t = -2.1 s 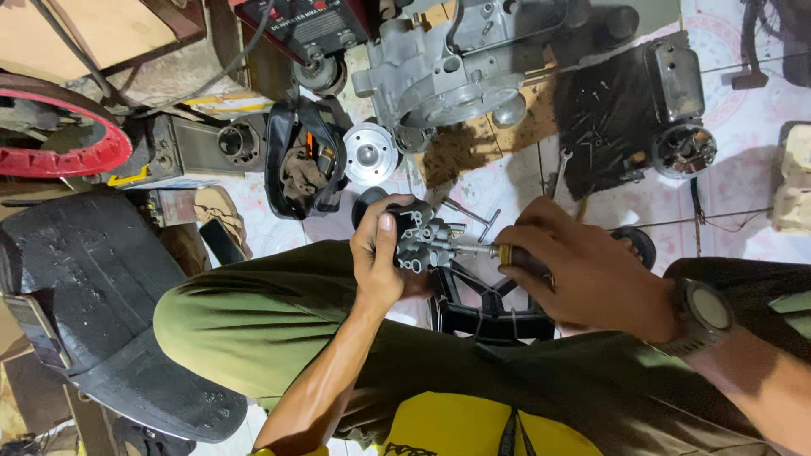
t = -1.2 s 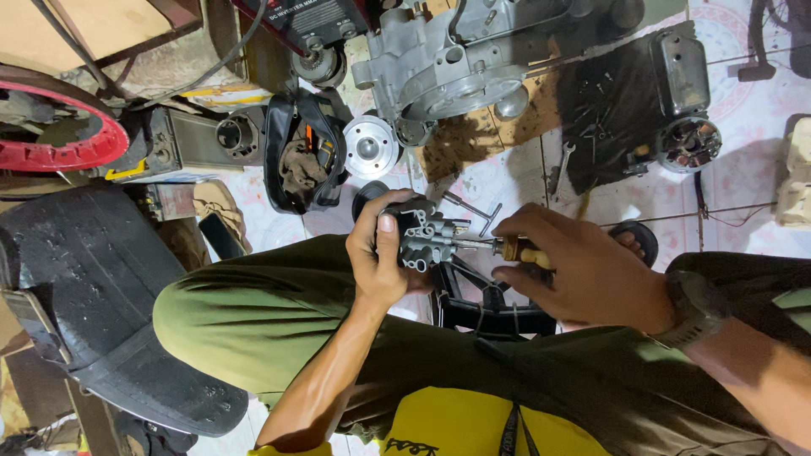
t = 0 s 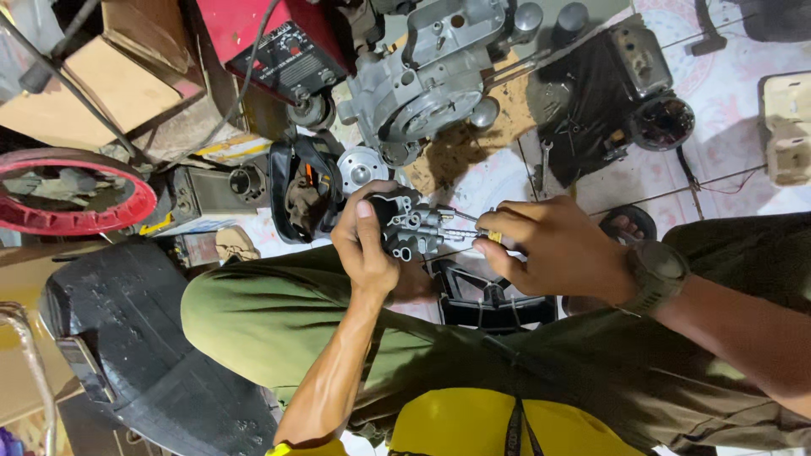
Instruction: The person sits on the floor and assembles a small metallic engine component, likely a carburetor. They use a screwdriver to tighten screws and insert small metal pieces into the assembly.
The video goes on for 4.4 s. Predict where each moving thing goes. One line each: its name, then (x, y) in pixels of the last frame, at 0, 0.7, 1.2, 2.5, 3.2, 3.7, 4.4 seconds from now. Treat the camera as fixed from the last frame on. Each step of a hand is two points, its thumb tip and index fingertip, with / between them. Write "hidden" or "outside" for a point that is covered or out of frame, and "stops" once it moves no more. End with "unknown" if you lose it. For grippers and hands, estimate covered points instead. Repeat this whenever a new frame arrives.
grey metal carburetor body: (408, 227) (394, 215) (403, 214) (422, 182) (397, 186) (420, 207) (458, 209)
yellow-handled screwdriver: (489, 236) (510, 258) (495, 251) (529, 188) (517, 203) (512, 196) (512, 196)
left hand: (360, 204)/(392, 184) (347, 196)/(383, 176) (352, 192)/(387, 171) (372, 167)/(408, 143) (421, 205)/(380, 155) (448, 228)/(399, 161) (484, 234)/(447, 159)
right hand: (485, 245)/(476, 232) (497, 260)/(490, 245) (485, 255)/(484, 239) (523, 206)/(532, 191) (519, 214)/(518, 201) (496, 185)/(503, 175) (515, 190)/(487, 141)

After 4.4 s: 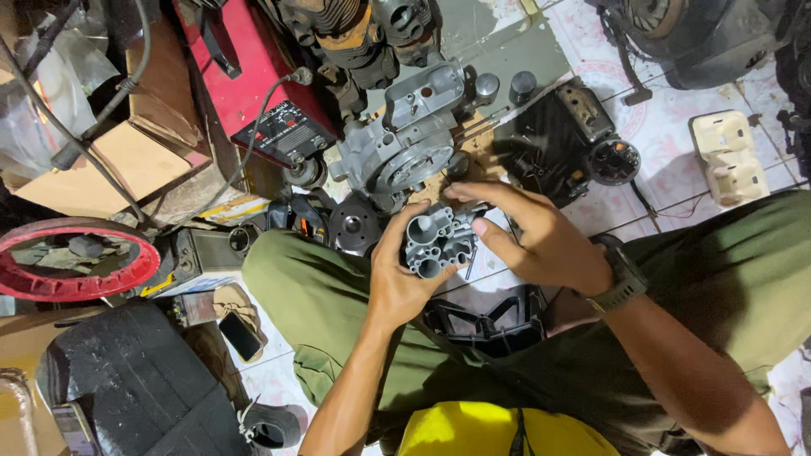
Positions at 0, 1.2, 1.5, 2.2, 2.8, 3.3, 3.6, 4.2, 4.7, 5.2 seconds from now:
grey metal carburetor body: (437, 241) (466, 217) (461, 212) (453, 215) (441, 229) (444, 234) (440, 236) (436, 233) stops
carburetor cover with yellow float: (573, 184) (573, 184) (582, 176) (570, 112) (465, 135) (419, 144) (402, 147) (389, 162) (400, 168) (394, 169)
left hand: (463, 261)/(424, 200) (488, 238)/(448, 188) (483, 232)/(442, 187) (475, 237)/(434, 184) (461, 252)/(424, 193) (467, 257)/(430, 194) (464, 256)/(429, 195) (462, 251)/(415, 183) stops
right hand: (480, 219)/(454, 182) (585, 192)/(601, 192) (580, 195)/(586, 194) (567, 135)/(577, 130) (509, 159)/(512, 127) (480, 179)/(463, 152) (464, 191)/(448, 174) (448, 207)/(426, 188) (455, 208)/(436, 196) (467, 211)/(436, 187)

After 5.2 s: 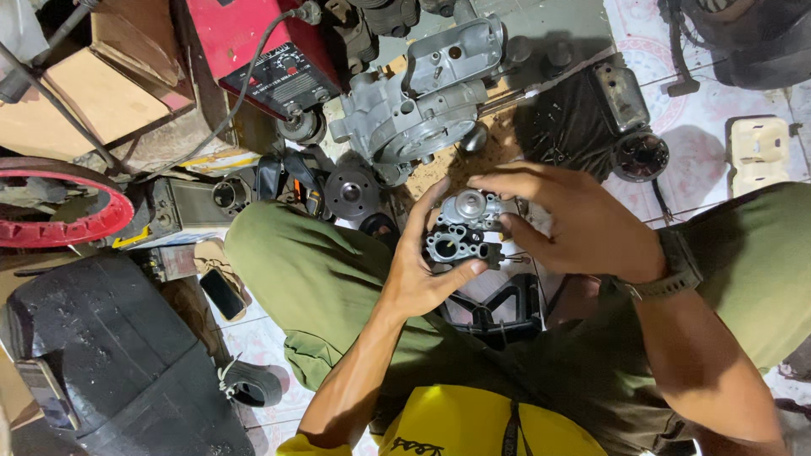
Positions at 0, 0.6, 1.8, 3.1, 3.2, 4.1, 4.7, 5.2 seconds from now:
grey metal carburetor body: (460, 241) (460, 238) (481, 222) (480, 198) (480, 197) (473, 214) (469, 246) (469, 251)
carburetor cover with yellow float: (474, 208) (461, 210) (473, 201) (474, 181) (473, 181) (472, 192) (471, 222) (472, 225)
small metal bolt: hidden hidden hidden hidden hidden (512, 113) (497, 202) (493, 212)
left hand: (488, 268)/(447, 178) (429, 231)/(445, 193) (456, 203)/(465, 188) (495, 215)/(466, 169) (499, 217)/(467, 169) (496, 239)/(465, 180) (493, 276)/(467, 203) (492, 278)/(469, 205)
right hand: (506, 219)/(476, 189) (604, 144)/(582, 115) (568, 182)/(567, 187) (554, 146)/(547, 123) (549, 145)/(543, 130) (524, 104)/(522, 101) (511, 203)/(497, 201) (505, 217)/(495, 221)

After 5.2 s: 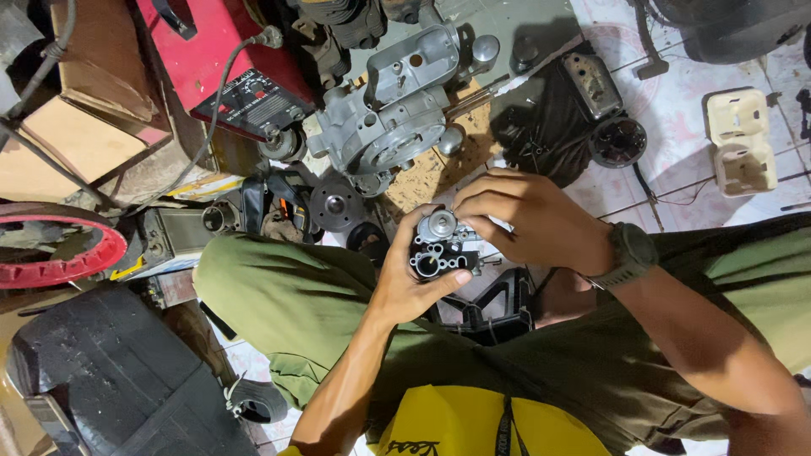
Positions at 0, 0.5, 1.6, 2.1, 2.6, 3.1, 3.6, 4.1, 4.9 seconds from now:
grey metal carburetor body: (441, 251) (441, 252) (392, 245) (425, 240) (439, 242) (440, 240) (442, 252) stops
carburetor cover with yellow float: (442, 225) (443, 227) (376, 224) (415, 221) (434, 223) (438, 222) (443, 231) stops
small silver wrench: hidden hidden hidden hidden hidden (506, 107) (481, 201) (469, 212) (462, 204)
left hand: (465, 275)/(437, 206) (463, 279)/(436, 210) (365, 244)/(369, 213) (402, 231)/(411, 205) (427, 235)/(430, 210) (432, 236)/(435, 207) (440, 247)/(440, 212) stops
right hand: (466, 215)/(458, 220) (467, 215)/(455, 213) (549, 129)/(553, 139) (540, 167)/(539, 174) (535, 167)/(544, 172) (506, 118)/(513, 105) (486, 202)/(481, 183) (482, 214)/(466, 200) (473, 216)/(470, 204)

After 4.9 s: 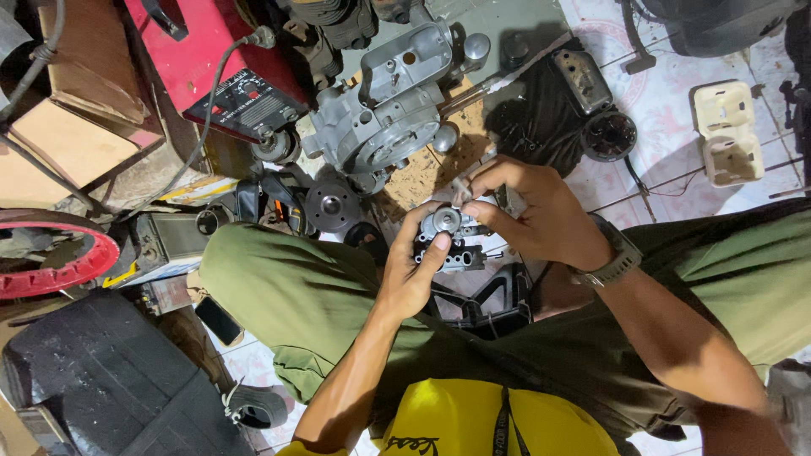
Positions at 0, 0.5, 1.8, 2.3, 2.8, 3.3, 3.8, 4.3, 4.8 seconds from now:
grey metal carburetor body: (447, 244) (449, 245) (446, 244) (447, 249) (447, 252) (444, 254) (442, 262) (438, 262) (436, 243)
small silver wrench: (464, 195) (474, 202) (466, 198) (480, 217) (469, 219) (461, 200) (461, 210) (472, 200) (471, 187)
left hand: (444, 235)/(444, 204) (445, 235)/(445, 204) (442, 236)/(442, 205) (444, 240)/(444, 208) (445, 244)/(445, 212) (445, 245)/(441, 208) (440, 251)/(446, 218) (437, 251)/(445, 216) (461, 265)/(429, 205)
right hand: (475, 206)/(472, 194) (465, 210)/(462, 202) (466, 206)/(474, 184) (461, 215)/(490, 222) (457, 233)/(463, 215) (446, 201)/(443, 194) (457, 228)/(437, 209) (447, 218)/(468, 206) (434, 189)/(471, 194)

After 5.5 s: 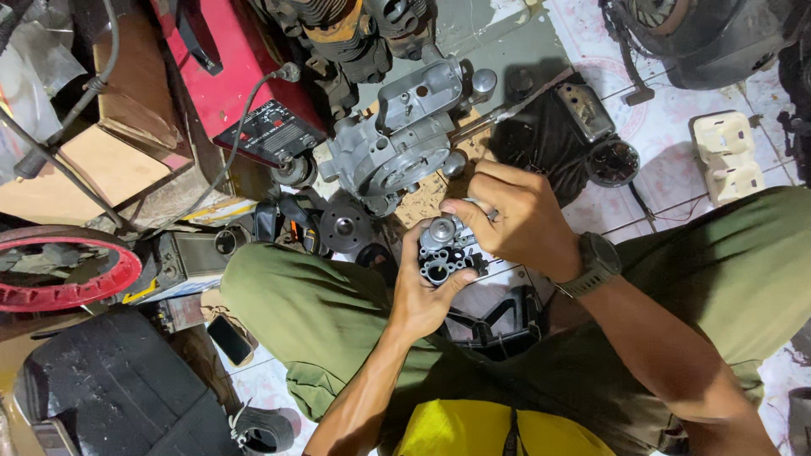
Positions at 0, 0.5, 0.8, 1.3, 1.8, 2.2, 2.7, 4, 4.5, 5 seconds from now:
grey metal carburetor body: (447, 256) (445, 252) (452, 248) (462, 229) (459, 224) (450, 221) (453, 224) (449, 266) stops
carburetor cover with yellow float: (442, 231) (441, 227) (451, 225) (460, 207) (455, 205) (445, 204) (451, 204) (441, 248) (440, 247) (454, 244)
small silver wrench: (479, 206) (477, 202) (521, 170) hidden hidden hidden hidden hidden hidden hidden
small metal fitting: hidden hidden hidden hidden hidden hidden hidden (441, 236) (464, 232) (469, 207)
left hand: (475, 272)/(432, 218) (475, 265)/(431, 218) (481, 262)/(443, 215) (483, 242)/(443, 194) (480, 233)/(446, 198) (469, 228)/(436, 202) (474, 235)/(442, 197) (484, 286)/(446, 224) (484, 287)/(444, 227) (483, 287)/(451, 232)
right hand: (446, 201)/(491, 219) (446, 194)/(484, 213) (496, 155)/(507, 179) (570, 163)/(576, 172) (531, 146)/(529, 133) (530, 140)/(528, 132) (547, 121)/(551, 118) (444, 254)/(441, 257) (447, 250)/(444, 247) (461, 214)/(430, 198)

